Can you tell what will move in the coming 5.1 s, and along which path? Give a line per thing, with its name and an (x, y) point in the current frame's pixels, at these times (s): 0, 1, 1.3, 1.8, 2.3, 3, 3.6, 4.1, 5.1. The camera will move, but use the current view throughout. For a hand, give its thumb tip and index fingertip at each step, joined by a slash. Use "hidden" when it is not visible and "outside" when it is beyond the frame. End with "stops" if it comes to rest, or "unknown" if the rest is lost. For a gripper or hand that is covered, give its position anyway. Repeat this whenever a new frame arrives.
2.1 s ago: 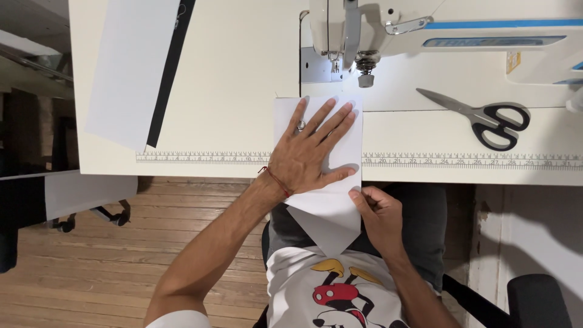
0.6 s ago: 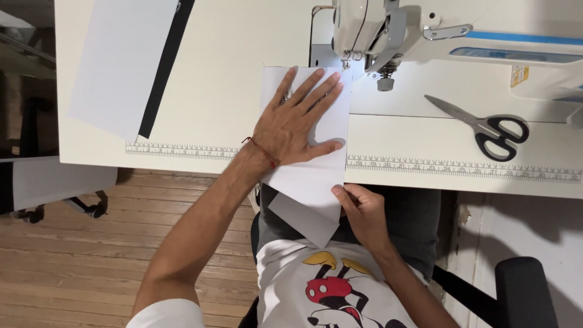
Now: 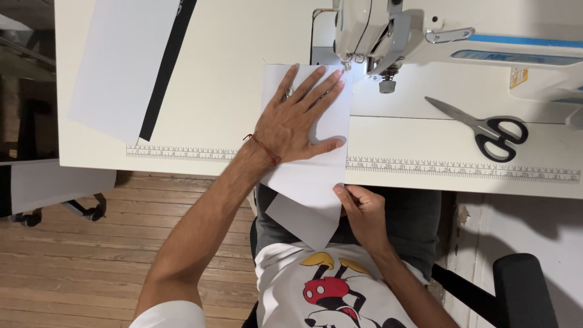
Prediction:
white fabric panel with metal eyelets: (306, 159) (307, 159) (308, 159) (306, 160) (305, 159) (306, 158) (308, 152) (307, 147) (307, 137)
left hand: (346, 142)/(345, 83) (346, 146)/(344, 78) (345, 145)/(344, 81) (343, 147)/(342, 82) (344, 145)/(343, 81) (346, 142)/(344, 77) (348, 136)/(344, 69) (346, 131)/(342, 68) (340, 152)/(345, 65)
right hand: (338, 189)/(338, 202) (390, 70)/(391, 62) (498, 107)/(531, 102) (500, 133)/(535, 114) (506, 129)/(526, 128) (341, 185)/(346, 165) (339, 175)/(340, 158) (336, 184)/(342, 175) (332, 178)/(344, 165)

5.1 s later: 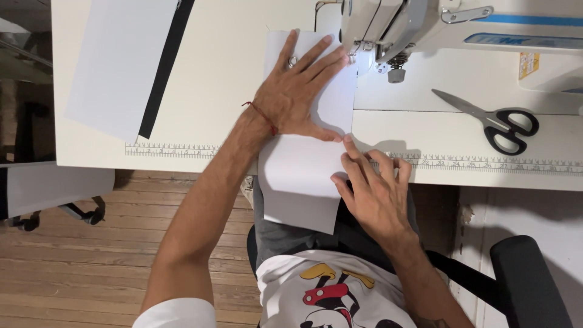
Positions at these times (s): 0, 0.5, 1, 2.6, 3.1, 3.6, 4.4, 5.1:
white fabric panel with metal eyelets: (308, 133) (308, 123) (309, 113) (309, 84) (308, 77) (306, 71) (312, 75) (311, 72)
black-handled scissors: (487, 118) (487, 118) (487, 118) (487, 118) (487, 118) (487, 118) (494, 127) (413, 140)
left hand: (342, 147)/(346, 59) (342, 133)/(344, 48) (344, 120)/(340, 52) (343, 81)/(334, 19) (343, 74)/(337, 10) (344, 69)/outside (346, 57)/outside (299, 43)/outside
right hand: (335, 174)/(346, 161) (336, 183)/(341, 169) (333, 180)/(344, 162) (510, 184)/(565, 143) unknown

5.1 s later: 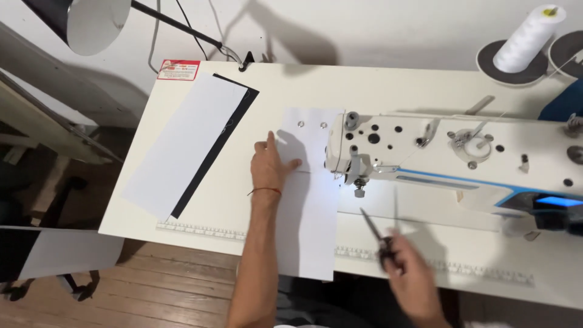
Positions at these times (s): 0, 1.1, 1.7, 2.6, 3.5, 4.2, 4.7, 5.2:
white fabric panel with metal eyelets: (308, 182) (233, 207) (222, 244) (233, 253) (246, 264) (265, 184) (257, 197) (258, 202)
black-handled scissors: (383, 242) (284, 217) (279, 224) (389, 238) (380, 296) (400, 222) (388, 230) (325, 316)
left hand: (300, 162)/(269, 133) (214, 195)/(207, 199) (203, 248)/(199, 242) (210, 260)/(211, 247) (186, 256)/(180, 249) (229, 200)/(239, 202) (283, 266)/(286, 264) (293, 267)/(293, 264)
right hand: (388, 261)/(392, 232) (282, 222)/(279, 224) (303, 249)/(267, 232) (390, 262)/(391, 234) (284, 243)/(283, 235) (398, 246)/(399, 231) (398, 251)/(406, 230) (318, 327)/outside

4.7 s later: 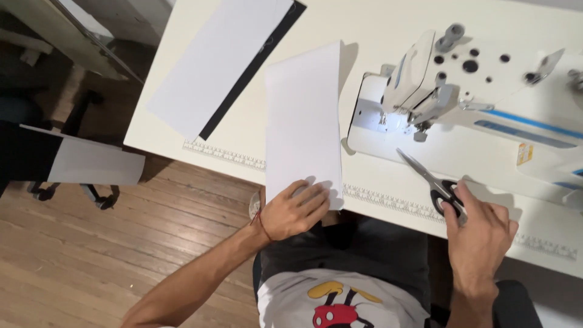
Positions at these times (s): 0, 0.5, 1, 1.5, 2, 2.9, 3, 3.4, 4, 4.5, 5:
white fabric panel with metal eyelets: (303, 128) (307, 132) (305, 135) (304, 135) (307, 134) (312, 137) (313, 138) (314, 140) (319, 141) (323, 144) (322, 149)
black-handled scissors: (435, 184) (357, 256) (349, 236) (347, 239) (347, 234) (347, 230) (347, 229) (348, 228) (350, 224) stops
left hand: (322, 202)/(326, 202) (336, 205)/(336, 202) (329, 206)/(336, 204) (331, 205)/(337, 205) (331, 207)/(336, 207) (336, 216)/(340, 215) (336, 218)/(340, 217) (335, 224)/(340, 224) (337, 237)/(337, 237) (343, 241)/(343, 241) (338, 246)/(341, 245)
right hand: (443, 207)/(459, 186) (354, 264)/(341, 277) (341, 246)/(341, 255) (338, 247)/(337, 257) (341, 247)/(339, 255) (339, 238)/(325, 217) (339, 236)/(326, 216) (339, 238)/(324, 221) (342, 230)/(332, 213) (343, 223)/(338, 206) (343, 227)/(336, 206)

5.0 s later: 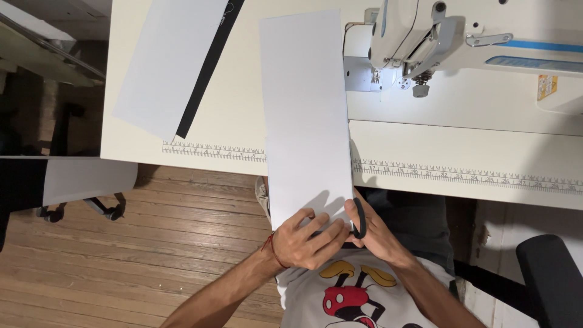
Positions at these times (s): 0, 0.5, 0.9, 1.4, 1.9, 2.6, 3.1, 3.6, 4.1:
white fabric panel with metal eyelets: (307, 126) (309, 134) (309, 139) (289, 118) (282, 95) (298, 129) (307, 135) (302, 190) (199, 258)
black-handled scissors: (354, 194) (354, 192) (353, 190) (398, 191) (471, 135) (460, 120) stops
left hand: (341, 229)/(346, 227) (341, 239)/(346, 238) (340, 245)/(345, 244) (326, 218)/(327, 214) (301, 194)/(301, 190) (366, 225)/(374, 211) (326, 236)/(308, 232) (249, 216)/(237, 192) outside/(97, 324)
right hand: (345, 206)/(336, 182) (345, 202)/(330, 183) (344, 201)/(343, 216) (381, 207)/(383, 213) (473, 165)/(488, 136) (342, 234)/(338, 205) (370, 208)/(385, 173) (355, 226)/(354, 201) (302, 216)/(302, 206)

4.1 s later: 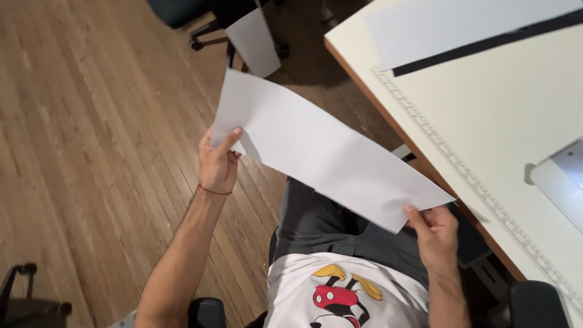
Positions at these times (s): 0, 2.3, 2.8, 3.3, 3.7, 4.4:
white fabric panel with metal eyelets: (323, 155) (487, 225) (465, 234) (498, 214) (498, 183) (494, 201)
black fabric panel: (496, 41) hidden outside (582, 146) (542, 131) (577, 166)
plain white fabric panel: (474, 20) hidden (471, 64) stops
right hand: (408, 207)/(410, 202) (528, 240)/(532, 234) (513, 254)/(541, 243) outside outside outside

